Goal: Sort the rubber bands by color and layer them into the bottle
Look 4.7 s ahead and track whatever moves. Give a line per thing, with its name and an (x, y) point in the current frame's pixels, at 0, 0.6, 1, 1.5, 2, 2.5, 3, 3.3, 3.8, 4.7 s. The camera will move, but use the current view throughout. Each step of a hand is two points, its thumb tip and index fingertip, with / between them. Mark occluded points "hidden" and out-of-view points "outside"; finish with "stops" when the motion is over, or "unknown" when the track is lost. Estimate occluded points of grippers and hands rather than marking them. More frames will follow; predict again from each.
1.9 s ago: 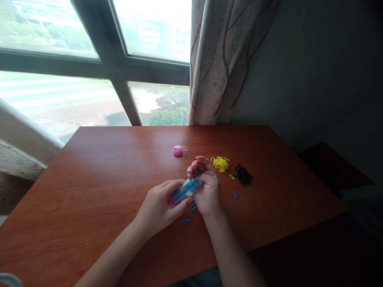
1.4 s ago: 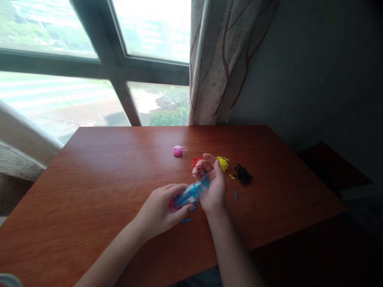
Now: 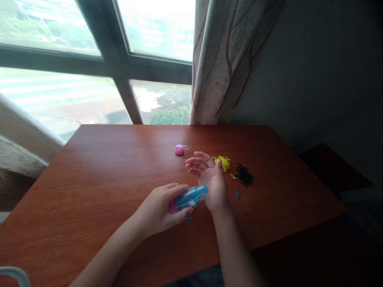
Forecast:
clear plastic bottle: (189, 199) (170, 176) (171, 179) (174, 180) (174, 180) (174, 181) (175, 182) (181, 187) (189, 193) (180, 189)
bunch of blue rubber bands: (193, 196) (173, 171) (174, 174) (176, 176) (177, 176) (176, 177) (178, 178) (182, 184) (190, 192) (182, 186)
few loose blue rubber bands: (195, 205) (195, 205) (192, 211) (191, 214) (189, 218) hidden hidden hidden hidden hidden
single blue rubber band: (237, 194) (237, 194) (237, 194) (237, 194) (237, 194) (237, 194) (234, 192) (229, 191) (199, 190) hidden
left hand: (189, 208)/(192, 199) (177, 184)/(175, 174) (178, 185)/(177, 174) (179, 187)/(178, 175) (178, 188)/(177, 176) (179, 189)/(178, 177) (179, 189)/(179, 177) (181, 194)/(185, 179) (185, 201)/(191, 186) (183, 196)/(186, 179)
right hand: (221, 158)/(196, 155) (194, 203)/(194, 190) (198, 212)/(191, 211) (200, 212)/(193, 213) (194, 215)/(188, 217) (240, 192)/(238, 193) (238, 192)/(235, 195) (231, 192)/(229, 194) (204, 188)/(200, 189) (209, 190)/(199, 182)

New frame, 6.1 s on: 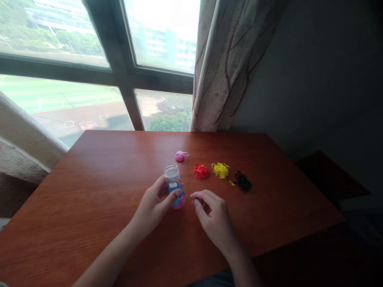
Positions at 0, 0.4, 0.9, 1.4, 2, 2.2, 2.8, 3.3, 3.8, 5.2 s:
clear plastic bottle: (175, 187) (173, 182) (176, 184) (174, 185) (176, 186) (176, 187) (178, 187) (185, 193) (190, 185) (187, 190)
bunch of red rubber bands: (201, 171) (201, 171) (201, 171) (195, 166) (195, 169) (197, 168) (204, 168) (210, 168) (208, 164) (207, 165)
left hand: (180, 191)/(180, 181) (179, 192)/(178, 180) (181, 192)/(180, 184) (178, 191)/(177, 179) (180, 194)/(180, 180) (180, 194)/(181, 180) (181, 195)/(182, 183) (186, 200)/(190, 187) (189, 192)/(193, 185) (188, 197)/(190, 194)
right hand: (198, 201)/(190, 202) (196, 202)/(188, 201) (204, 181)/(203, 175) (188, 170)/(192, 164) (192, 167)/(195, 167) (192, 168)/(194, 171) (202, 160)/(203, 171) (212, 148)/(212, 161) (209, 146)/(208, 157) (209, 149)/(209, 160)

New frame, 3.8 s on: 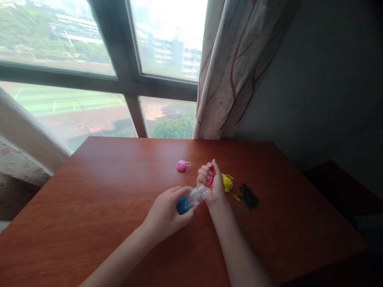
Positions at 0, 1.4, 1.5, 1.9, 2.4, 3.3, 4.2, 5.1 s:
clear plastic bottle: (192, 200) (188, 205) (188, 205) (186, 203) (184, 204) (184, 202) stops
bunch of red rubber bands: (211, 178) (210, 179) (210, 179) (209, 180) (206, 177) (200, 180) (199, 186) (202, 181)
bunch of blue rubber bands: (184, 206) (180, 211) (180, 211) (178, 210) (177, 209) (176, 209) stops
left hand: (191, 208)/(195, 200) (189, 214)/(192, 210) (189, 214)/(191, 210) (187, 212)/(190, 208) (185, 212)/(188, 208) (184, 211)/(187, 208) (187, 206)/(190, 201) (186, 210)/(188, 204)
right hand: (214, 157)/(211, 169) (213, 161)/(213, 174) (213, 162)/(213, 174) (213, 162)/(212, 174) (211, 159)/(207, 168) (208, 160)/(203, 174) (198, 178)/(203, 170) (207, 163)/(202, 167)

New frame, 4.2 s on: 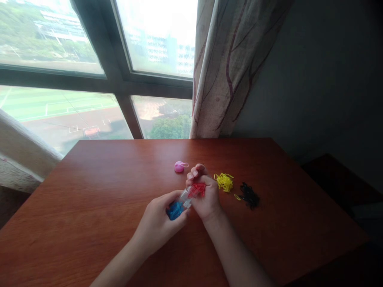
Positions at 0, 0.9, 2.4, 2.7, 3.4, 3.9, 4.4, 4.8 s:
bunch of red rubber bands: (197, 190) (200, 184) (201, 184) (197, 185) (202, 183) (197, 188) (195, 194) (198, 191)
left hand: (186, 211)/(188, 204) (185, 214)/(187, 207) (187, 217)/(187, 215) (186, 213)/(187, 210) (185, 218)/(187, 215) (187, 214)/(187, 212) (186, 214)/(186, 210) (185, 218)/(183, 216)
right hand: (196, 181)/(201, 171) (205, 163)/(200, 168) (203, 163)/(200, 169) (199, 165)/(198, 170) (203, 163)/(201, 168) (199, 175)/(200, 165) (195, 188)/(200, 167) (205, 165)/(199, 168)

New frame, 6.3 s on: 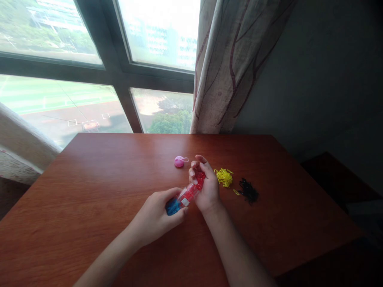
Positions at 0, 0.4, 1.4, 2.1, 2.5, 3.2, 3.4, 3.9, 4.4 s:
clear plastic bottle: (181, 200) (181, 197) (182, 200) (180, 198) (180, 198) (181, 195) (178, 195) (178, 191) (175, 189)
bunch of red rubber bands: (196, 185) (191, 187) (192, 190) (188, 191) (185, 192) (187, 188) (183, 190) (182, 188) (175, 187)
bunch of blue rubber bands: (174, 206) (172, 205) (174, 208) (173, 205) (173, 205) (173, 204) (171, 203) (171, 197) (172, 197)
left hand: (184, 209)/(183, 209) (183, 206)/(184, 203) (185, 209)/(186, 206) (183, 204)/(186, 195) (183, 204)/(185, 197) (183, 203)/(186, 193) (182, 201)/(184, 188) (184, 197)/(184, 179) (185, 197)/(184, 181)
right hand: (199, 164)/(199, 159) (194, 178)/(194, 163) (196, 174)/(199, 153) (193, 179)/(191, 154) (191, 183)/(190, 162) (192, 175)/(194, 156) (190, 181)/(188, 162) (192, 175)/(186, 165) (194, 170)/(189, 168)

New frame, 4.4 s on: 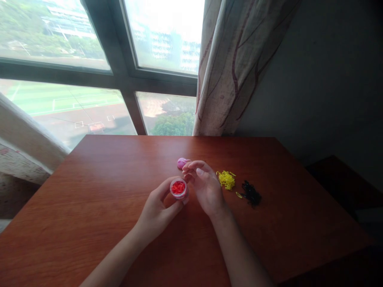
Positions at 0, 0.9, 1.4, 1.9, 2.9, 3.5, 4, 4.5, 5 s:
clear plastic bottle: (178, 191) (183, 192) (183, 192) (183, 193) (184, 194) (184, 195) (184, 196) (192, 206) (192, 208)
bunch of red rubber bands: (178, 188) (185, 188) (185, 188) (185, 189) (187, 192) (188, 192) (187, 194) (192, 206) (192, 208)
bunch of yellow rubber bands: (226, 179) (226, 179) (226, 179) (226, 179) (220, 176) (228, 177) (238, 178) (207, 179) (207, 178)
bunch of blue rubber bands: (175, 198) (176, 198) (176, 199) (176, 200) (177, 199) (177, 200) (177, 202) (181, 213) (182, 215)
single yellow rubber band: (239, 195) (237, 192) (236, 191) (227, 183) hidden hidden hidden hidden hidden
left hand: (187, 199)/(187, 182) (189, 201)/(189, 184) (188, 201)/(189, 182) (188, 201)/(190, 184) (188, 201)/(191, 188) (187, 202)/(190, 193) (186, 203)/(191, 192) (190, 216)/(196, 206) (190, 218)/(196, 209)
right hand: (197, 171)/(192, 169) (224, 172)/(219, 169) (238, 192)/(237, 193) (228, 182)/(227, 184) (216, 172)/(223, 170) (217, 170)/(218, 175) (238, 157)/(239, 169) (212, 158)/(214, 168) (212, 162)/(212, 166)

